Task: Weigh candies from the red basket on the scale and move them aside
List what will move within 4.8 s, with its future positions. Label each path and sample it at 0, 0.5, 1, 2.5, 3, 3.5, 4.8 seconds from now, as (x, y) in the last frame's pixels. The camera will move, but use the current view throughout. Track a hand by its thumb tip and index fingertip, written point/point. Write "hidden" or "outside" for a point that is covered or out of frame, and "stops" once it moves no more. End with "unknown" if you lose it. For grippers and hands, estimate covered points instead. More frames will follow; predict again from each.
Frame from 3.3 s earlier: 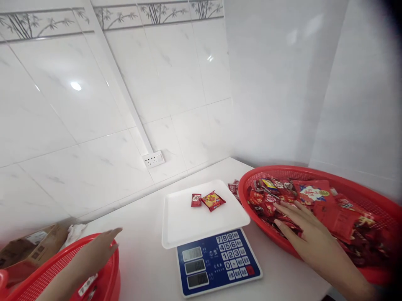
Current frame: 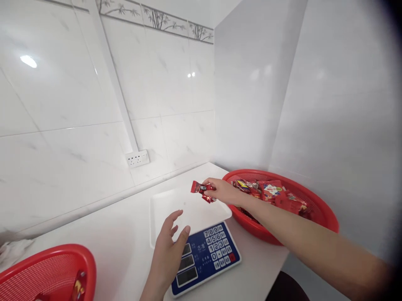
shiny dark red candy packet: (199, 187) (182, 219) (168, 212) (151, 216) hidden hidden (149, 222)
crimson candy packet with white print: (209, 197) (189, 204) (195, 197) (196, 207) stops
left hand: (186, 224)/(181, 212) (178, 222)/(181, 216) (162, 216)/(159, 214) (151, 214)/(148, 214) unknown
right hand: (206, 193)/(202, 190) (189, 215)/(183, 209) (198, 201)/(188, 199) (276, 192)/(274, 181) (273, 192)/(275, 193) (273, 188)/(274, 188) (277, 220)/(277, 214)

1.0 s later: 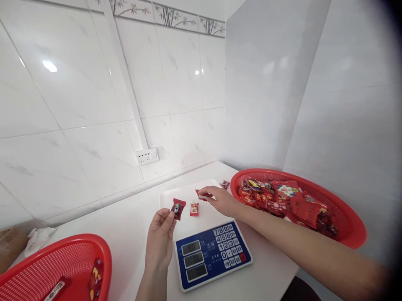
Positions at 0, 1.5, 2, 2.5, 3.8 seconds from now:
shiny dark red candy packet: (178, 208) (161, 212) hidden hidden (160, 217)
crimson candy packet with white print: (203, 195) (205, 205) stops
left hand: (172, 212)/(169, 210) (161, 210)/(158, 209) unknown
right hand: (207, 199)/(197, 196) (291, 193)/(289, 182) (287, 193)/(290, 194) (288, 189)/(289, 188) (292, 222)/(292, 216)

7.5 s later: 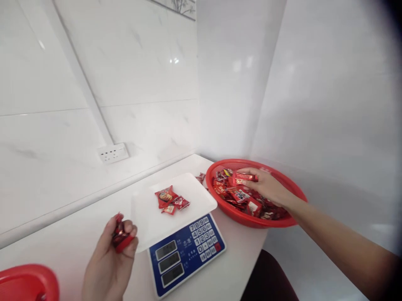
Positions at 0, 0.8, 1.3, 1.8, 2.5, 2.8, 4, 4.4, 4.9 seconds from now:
shiny dark red candy packet: (122, 234) (112, 237) (119, 236) (117, 236) (117, 237) (115, 237) (229, 270) (245, 214) (251, 200)
red candy packet with gold lettering: (246, 177) (169, 206) (169, 206) (169, 206) (169, 206) (169, 206) (169, 206) (169, 206) (172, 207)
large red packet with white label: hidden hidden hidden (255, 205) (255, 191) (257, 191) (258, 202) (258, 202) hidden
left hand: (118, 220)/(120, 219) (109, 222)/(113, 221) (114, 220)/(120, 220) (113, 220)/(118, 220) (112, 221)/(118, 220) (111, 220)/(116, 220) (248, 287)/(232, 257) (199, 220)/(193, 210) (174, 211)/(175, 195)
right hand: (241, 182)/(235, 173) (205, 194)/(197, 185) unknown

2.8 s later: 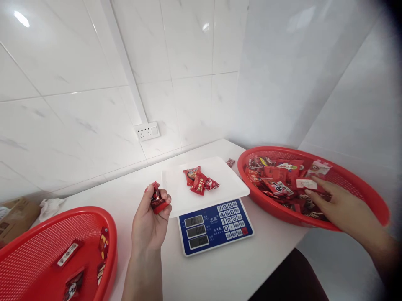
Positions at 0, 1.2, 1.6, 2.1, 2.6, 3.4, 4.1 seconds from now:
shiny dark red candy packet: (158, 199) (266, 252) (290, 205) (298, 191) stops
red candy packet with gold lettering: (199, 184) (199, 184) (199, 184) (202, 185) (182, 191) stops
large red packet with white label: (307, 184) (316, 195) (316, 195) hidden hidden hidden hidden
left hand: (154, 185)/(157, 185) (290, 274)/(270, 242) (234, 201)/(227, 191) (204, 188)/(206, 174) (186, 189)/(181, 178) (178, 214)/(174, 200) (202, 195)/(199, 184)
right hand: (308, 190)/(310, 178) (258, 252)/(238, 228) (296, 200)/(287, 202) (289, 188)/(290, 197) unknown

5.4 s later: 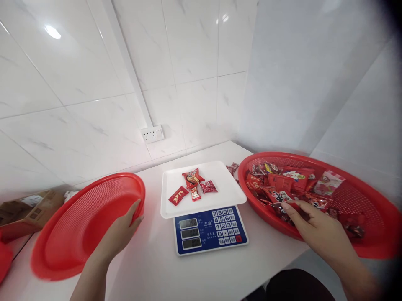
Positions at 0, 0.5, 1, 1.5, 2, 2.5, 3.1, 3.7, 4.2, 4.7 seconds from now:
red perforated plastic basket: (75, 234) (116, 206) (116, 206) (116, 206) (116, 206) (116, 206) (116, 206) (116, 206) (109, 201) (100, 195)
small red and gold candy: (195, 194) (195, 194) (195, 194) (197, 192) (167, 189) (136, 187) hidden hidden hidden hidden
crimson candy packet with white print: (208, 187) (208, 187) (208, 187) (208, 187) (208, 187) (211, 188) (116, 204) stops
puffy red snack packet with round picture: (193, 178) (193, 178) (193, 178) (193, 178) (193, 178) (193, 178) (193, 178) (175, 169) (105, 220) (105, 220)
red candy packet with gold lettering: (178, 196) (178, 196) (173, 186) (130, 211) stops

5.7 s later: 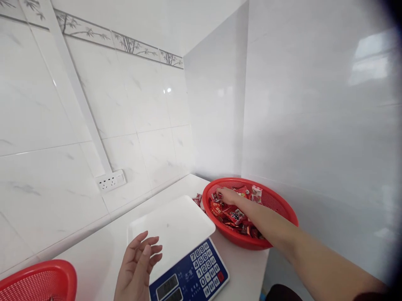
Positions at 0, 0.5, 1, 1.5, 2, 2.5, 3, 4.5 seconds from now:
long red candy packet with white circles: hidden hidden (180, 229) (155, 241) (144, 239) (146, 238) (145, 237) (166, 242)
yellow and blue candy: hidden hidden (173, 217) (168, 225) (172, 219) (169, 213) (152, 260) hidden
small bright red candy packet: hidden hidden hidden (178, 234) (177, 232) (176, 230) (185, 219) (184, 243)
left hand: (147, 244)/(145, 234) (154, 243)/(154, 235) (169, 243)/(170, 233) (150, 242)/(144, 234) (136, 243)/(133, 239) (137, 242)/(134, 239) (138, 242)/(134, 239) (160, 244)/(157, 234)
right hand: (221, 200)/(218, 196) (225, 182)/(228, 182) (181, 221)/(181, 215) (170, 227)/(166, 219) (170, 229)/(169, 205) (164, 220)/(166, 218) (176, 215)/(175, 211) (169, 232)/(170, 237)

